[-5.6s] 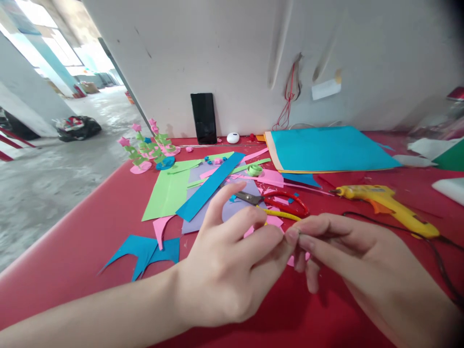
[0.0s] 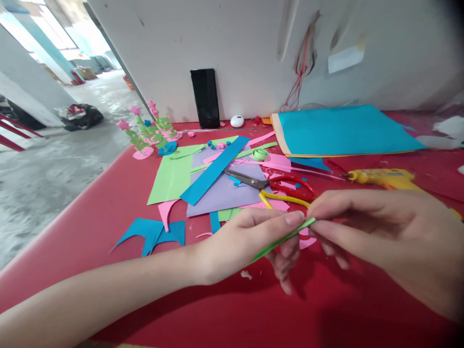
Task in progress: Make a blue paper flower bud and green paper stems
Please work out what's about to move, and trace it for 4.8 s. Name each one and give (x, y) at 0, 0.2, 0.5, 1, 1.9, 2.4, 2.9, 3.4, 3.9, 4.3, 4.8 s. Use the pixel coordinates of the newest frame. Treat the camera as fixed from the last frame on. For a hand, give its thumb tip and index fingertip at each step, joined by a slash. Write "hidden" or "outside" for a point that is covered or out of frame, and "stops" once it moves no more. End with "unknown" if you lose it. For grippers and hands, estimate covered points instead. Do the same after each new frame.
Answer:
narrow folded green paper strip: (284, 239) (302, 224) (304, 216) (307, 217) (303, 232) (298, 256) (284, 252) (282, 233) (277, 241) (277, 240) (275, 260)
left hand: (303, 211)/(289, 259) (306, 229)/(330, 263) (297, 223)/(329, 260) (304, 228)/(316, 273) (320, 286)/(334, 190) (298, 257)/(315, 212) (293, 241)/(304, 213) (301, 230)/(324, 215) (298, 238)/(316, 204) (308, 242)/(320, 205) (299, 248)/(313, 218)
right hand: (306, 227)/(305, 227) (313, 216)/(321, 225) (318, 212)/(322, 212) (315, 219)/(308, 216) (315, 207)/(316, 221) (304, 221)/(309, 236) (304, 225)/(301, 227) (314, 213)/(319, 234) (311, 212)/(320, 241) (309, 216)/(331, 252) (303, 225)/(316, 257)

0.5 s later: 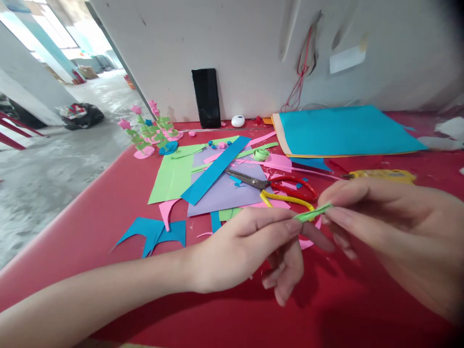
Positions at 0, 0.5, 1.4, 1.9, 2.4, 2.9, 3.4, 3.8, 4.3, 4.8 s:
narrow folded green paper strip: (306, 217) (309, 218) (305, 233) (300, 257) (286, 252) (284, 234) (279, 241) (279, 240) (276, 260) (287, 221)
left hand: (299, 224)/(332, 261) (306, 229)/(318, 274) (322, 287)/(337, 191) (300, 257)/(317, 212) (295, 242)/(306, 213) (303, 231)/(326, 216) (301, 238)/(318, 205) (311, 243)/(323, 206) (301, 249)/(316, 219) (299, 229)/(331, 201)
right hand: (320, 213)/(324, 213) (318, 219)/(310, 217) (318, 208)/(319, 222) (306, 222)/(311, 237) (307, 226)/(303, 228) (317, 214)/(322, 234) (313, 212)/(322, 242) (312, 216)/(334, 253) (305, 226)/(318, 258) (310, 208)/(314, 226)

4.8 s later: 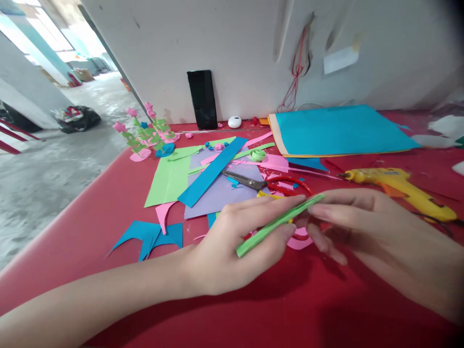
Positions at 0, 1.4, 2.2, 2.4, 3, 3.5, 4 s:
narrow folded green paper strip: (280, 222) (288, 268) (321, 209) (311, 214) (310, 216) (306, 223) (311, 228)
left hand: (291, 230)/(322, 202) (298, 266)/(311, 230) (270, 228)/(320, 225) (299, 230)/(307, 241) (297, 227)/(307, 248) (294, 219)/(329, 268) (305, 242)/(303, 277)
right hand: (302, 208)/(307, 227) (298, 244)/(307, 270) (320, 211)/(326, 212) (310, 219)/(313, 220) (305, 225)/(301, 221) (297, 228)/(291, 225) (295, 236)/(294, 239)

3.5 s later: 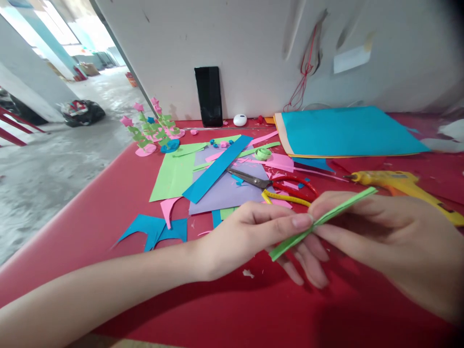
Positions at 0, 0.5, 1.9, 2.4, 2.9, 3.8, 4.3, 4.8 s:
narrow folded green paper strip: (320, 221) (325, 226) (338, 202) (341, 200) (364, 182) (365, 197) (363, 190) (360, 194)
left hand: (308, 216)/(346, 266) (320, 239)/(318, 274) (305, 224)/(315, 250) (316, 226)/(335, 248) (308, 223)/(320, 232) (304, 229)/(304, 245) (304, 212)/(331, 259) (313, 234)/(353, 277)
right hand: (310, 225)/(302, 223) (306, 234)/(308, 237) (332, 204)/(336, 196) (313, 215)/(312, 211) (318, 211)/(315, 210) (310, 226)/(310, 217) (311, 225)/(310, 215) (312, 233)/(311, 235)

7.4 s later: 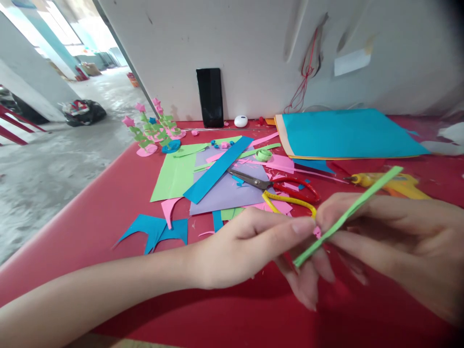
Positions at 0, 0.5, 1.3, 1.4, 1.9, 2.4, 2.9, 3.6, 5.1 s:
narrow folded green paper strip: (345, 217) (340, 218) (329, 232) (329, 236) (321, 233) (318, 243) (318, 238) (332, 249) (325, 236)
left hand: (312, 227)/(333, 293) (319, 241)/(314, 282) (311, 225)/(357, 289) (323, 234)/(366, 293) (316, 241)/(322, 277) (331, 234)/(346, 290) (323, 251)/(326, 283) (329, 241)/(335, 287) (321, 240)/(319, 272)
right hand: (317, 231)/(319, 224) (314, 242)/(317, 228) (317, 233)/(322, 234) (314, 235)/(320, 242) (318, 232)/(323, 221) (318, 239)/(324, 240) (314, 235)/(320, 233) (329, 241)/(331, 233) (328, 243)/(331, 242)

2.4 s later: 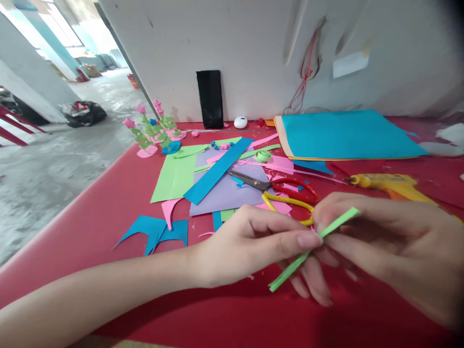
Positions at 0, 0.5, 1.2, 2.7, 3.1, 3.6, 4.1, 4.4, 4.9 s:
narrow folded green paper strip: (315, 244) (316, 238) (330, 249) (322, 236) (320, 235) (306, 237) (293, 255) (295, 270) (291, 280)
left hand: (328, 234)/(343, 289) (321, 251)/(324, 283) (326, 241)/(332, 286) (318, 241)/(316, 272) (319, 242)/(316, 268) (312, 234)/(310, 263) (307, 244)/(300, 275) (308, 260)/(298, 284) (321, 272)/(301, 295)
right hand: (315, 240)/(321, 240) (313, 236)/(318, 233) (327, 241)/(329, 234) (326, 243)/(328, 243) (322, 232)/(321, 228) (331, 222)/(323, 217) (322, 250)/(318, 235) (346, 274)/(335, 269) (350, 280)/(340, 285)

